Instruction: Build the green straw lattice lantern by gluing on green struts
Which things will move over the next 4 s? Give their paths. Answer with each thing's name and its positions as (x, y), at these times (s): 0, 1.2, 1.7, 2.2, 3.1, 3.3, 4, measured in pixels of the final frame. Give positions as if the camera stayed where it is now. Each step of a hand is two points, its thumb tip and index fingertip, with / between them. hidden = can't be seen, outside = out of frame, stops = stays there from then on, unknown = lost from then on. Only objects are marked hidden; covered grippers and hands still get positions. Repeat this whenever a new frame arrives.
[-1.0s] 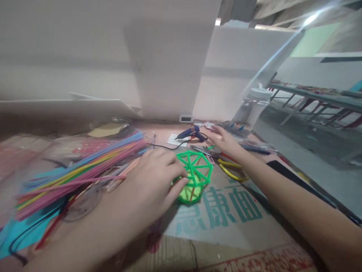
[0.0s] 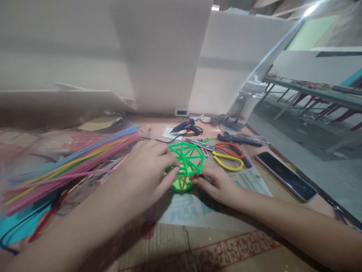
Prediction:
green straw lattice lantern: (184, 166) (185, 166) (189, 161) (188, 161) (188, 160) (187, 160) (186, 157)
left hand: (177, 167)/(175, 171) (177, 172)/(178, 171) (187, 166)/(190, 154) (186, 167)/(192, 160) (189, 168)/(189, 158) (184, 161)/(183, 148) (187, 172)/(168, 134)
right hand: (192, 179)/(193, 186) (191, 181)/(191, 185) (197, 170)/(203, 175) (190, 173)/(191, 174) (195, 168)/(195, 175) (196, 166)/(198, 173) (216, 157)/(216, 157)

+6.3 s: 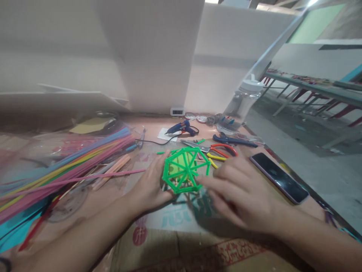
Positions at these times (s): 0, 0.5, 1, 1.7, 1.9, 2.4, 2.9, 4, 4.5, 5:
green straw lattice lantern: (185, 171) hidden hidden (179, 160) (181, 162) (182, 164) stops
right hand: (208, 187)/(197, 180) (223, 157)/(213, 154) (201, 197)/(190, 187) (198, 167)/(198, 161) (194, 172)/(193, 175) (191, 176)/(190, 184) (188, 179)/(188, 188) stops

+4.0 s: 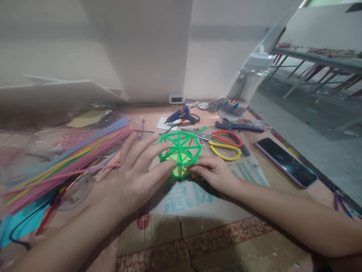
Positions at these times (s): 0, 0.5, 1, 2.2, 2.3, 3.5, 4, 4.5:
left hand: (166, 166)/(174, 165) (169, 166)/(175, 165) (169, 164)/(173, 163) (166, 158)/(154, 132) (165, 159)/(153, 132) (168, 161)/(174, 159) (169, 162)/(173, 158) (161, 155)/(166, 146)
right hand: (188, 168)/(189, 175) (189, 169)/(189, 176) (188, 168)/(188, 175) (196, 147)/(191, 142) (195, 148)/(190, 144) (196, 155)/(193, 159) stops

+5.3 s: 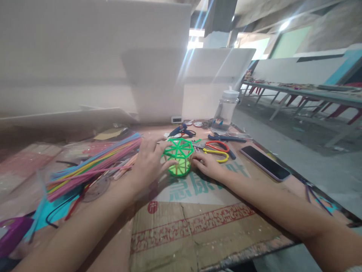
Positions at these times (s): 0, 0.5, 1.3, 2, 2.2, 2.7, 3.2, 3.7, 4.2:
left hand: (175, 159)/(171, 145) (171, 157)/(176, 154) unknown
right hand: (192, 160)/(190, 164) (194, 159)/(191, 163) (194, 154)/(194, 160) (191, 159)/(191, 161) (195, 154)/(194, 158) (204, 142)/(203, 145) (195, 137)/(193, 137) (195, 146)/(194, 148) (192, 157)/(193, 162)

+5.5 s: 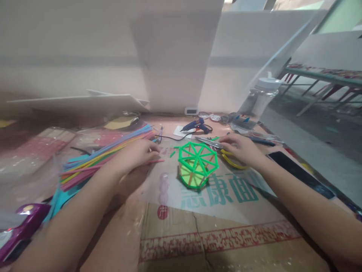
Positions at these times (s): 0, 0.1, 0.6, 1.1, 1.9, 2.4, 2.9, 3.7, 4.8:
left hand: (159, 154)/(158, 155) (165, 157)/(163, 157) (171, 152)/(171, 154) (188, 164)/(186, 167) (188, 167)/(188, 165) (188, 171)/(190, 169) (189, 171)/(190, 167) (192, 174)/(195, 171) (192, 176)/(197, 172)
right hand: (220, 143)/(218, 144) (220, 143)/(217, 144) (214, 148)/(211, 150) (224, 147)/(220, 149) (206, 173)/(207, 176) (207, 172)/(208, 175) (205, 174)/(205, 177) (208, 173)/(208, 177) (208, 175)/(202, 174)

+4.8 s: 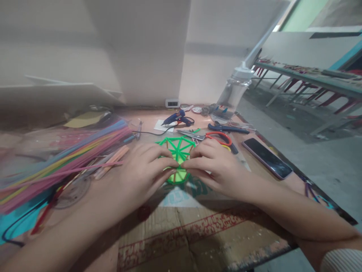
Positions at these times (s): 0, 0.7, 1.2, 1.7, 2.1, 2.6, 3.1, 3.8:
left hand: (172, 171)/(177, 167) (172, 170)/(177, 168) (172, 170)/(176, 167) (157, 153)/(149, 157) (145, 146)/(154, 147) (141, 136)/(141, 153) (177, 170)/(180, 161) (183, 179)/(183, 162)
right hand: (187, 169)/(182, 168) (193, 161)/(189, 162) (183, 164)/(184, 168) (191, 155)/(191, 159) (196, 164)/(193, 161) (197, 157)/(198, 160) (191, 166)/(191, 171) (193, 167)/(186, 170)

